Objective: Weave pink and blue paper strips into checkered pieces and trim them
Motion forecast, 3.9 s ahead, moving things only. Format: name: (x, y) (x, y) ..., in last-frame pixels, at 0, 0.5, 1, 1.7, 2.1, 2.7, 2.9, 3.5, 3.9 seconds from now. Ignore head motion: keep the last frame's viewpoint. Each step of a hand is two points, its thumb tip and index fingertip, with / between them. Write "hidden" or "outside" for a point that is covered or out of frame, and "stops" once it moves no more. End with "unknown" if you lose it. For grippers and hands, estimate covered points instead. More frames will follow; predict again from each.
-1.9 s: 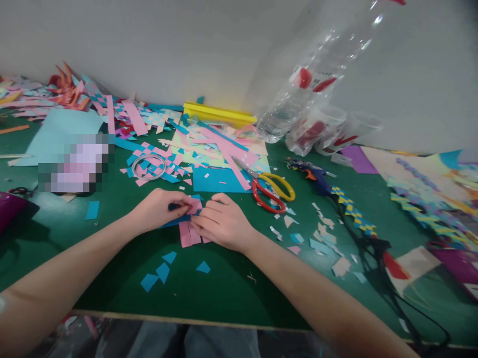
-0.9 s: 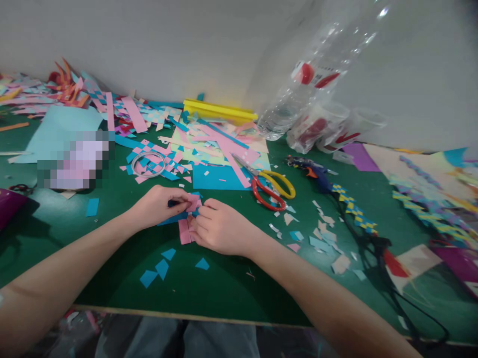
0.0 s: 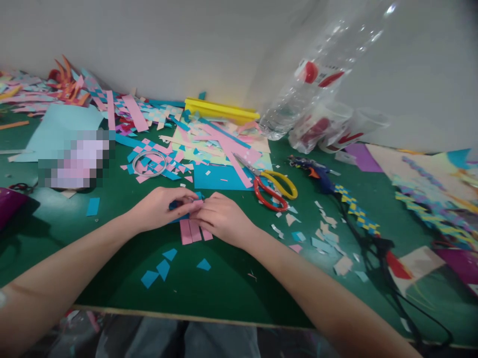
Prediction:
left hand: (195, 206)/(197, 202) (199, 245)/(187, 240) (190, 240)/(177, 241) (194, 241)/(180, 244) (193, 241)/(179, 242) (192, 241)/(182, 240) (193, 239)/(180, 241) stops

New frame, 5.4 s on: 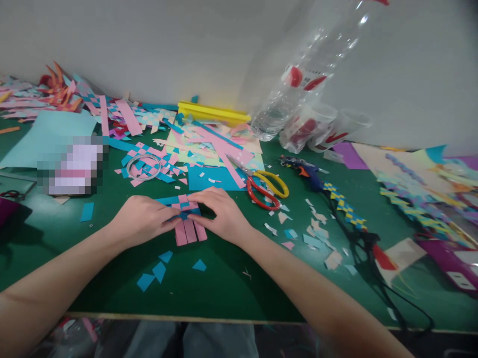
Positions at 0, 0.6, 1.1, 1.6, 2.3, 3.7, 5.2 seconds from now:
pink and blue woven paper piece: (187, 214) (186, 213) (187, 214) (184, 215) (187, 213) (191, 209) (189, 193)
left hand: (180, 217)/(176, 214) (181, 221)/(176, 218) (180, 221)/(176, 219) (178, 207)/(186, 206) (171, 203)/(187, 204) (180, 212)/(193, 197) (177, 200)/(175, 210)
right hand: (188, 215)/(187, 202) (190, 210)/(186, 211) (192, 214)/(189, 213) (189, 224)/(186, 223) (208, 200)/(210, 218) (202, 195)/(204, 196) (202, 193)/(209, 174)

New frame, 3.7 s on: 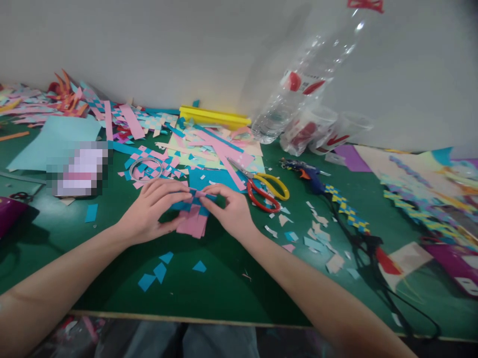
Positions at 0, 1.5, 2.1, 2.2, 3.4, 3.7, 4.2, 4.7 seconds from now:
pink and blue woven paper piece: (192, 211) (190, 195) (189, 201) (189, 199) (185, 213) (189, 215) (192, 219) (190, 225)
left hand: (181, 213)/(194, 199) (178, 202)/(176, 211) (180, 202)/(185, 199) (180, 201)/(185, 200) (184, 209)/(169, 220) (186, 213)/(174, 218) (182, 215)/(183, 218) (182, 222)/(184, 227)
right hand: (203, 197)/(204, 198) (203, 195)/(209, 176) (198, 201)/(196, 200) (198, 201)/(195, 198) (193, 212)/(197, 187) (196, 203)/(199, 202) (194, 208)/(197, 210) (192, 224)/(198, 224)

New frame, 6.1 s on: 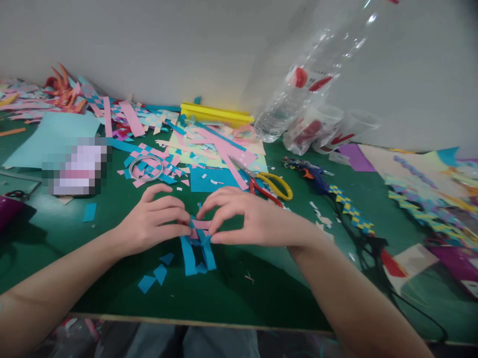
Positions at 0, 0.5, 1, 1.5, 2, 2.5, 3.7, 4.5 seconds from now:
pink and blue woven paper piece: (197, 237) (196, 239) (195, 198) (194, 199) (193, 203) (192, 207) stops
left hand: (186, 228)/(189, 233) (183, 234)/(190, 240) (181, 201)/(186, 185) (170, 191)/(180, 175) (189, 214)/(185, 213) (189, 214)/(184, 214) (190, 218)/(185, 213) (190, 217)/(176, 223)
right hand: (209, 239)/(209, 242) (195, 229)/(197, 228) (208, 195)/(207, 195) (208, 199)/(202, 201) (193, 213)/(200, 188) (193, 210)/(196, 206) stops

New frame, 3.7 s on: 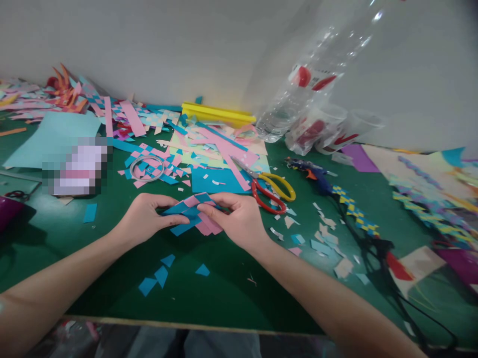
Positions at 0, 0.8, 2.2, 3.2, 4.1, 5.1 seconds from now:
pink and blue woven paper piece: (195, 210) (193, 211) (196, 207) (200, 217) (186, 199) (183, 200)
left hand: (192, 219)/(186, 214) (191, 218)/(177, 224) (188, 208)/(187, 203) unknown
right hand: (197, 207)/(196, 204) (196, 209)/(195, 206) (199, 202)/(199, 195) (198, 211)/(188, 196) (227, 182)/(203, 188) (199, 201)/(203, 201)

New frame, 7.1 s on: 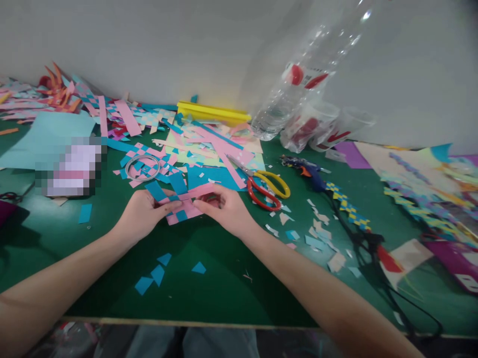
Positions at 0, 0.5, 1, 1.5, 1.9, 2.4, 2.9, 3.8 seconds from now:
right hand: (193, 202)/(194, 196) (193, 202)/(192, 199) (192, 204)/(192, 201) (193, 206)/(193, 199) (192, 205)/(194, 199) (192, 204)/(190, 199) (192, 205)/(190, 201) (190, 208)/(194, 206)

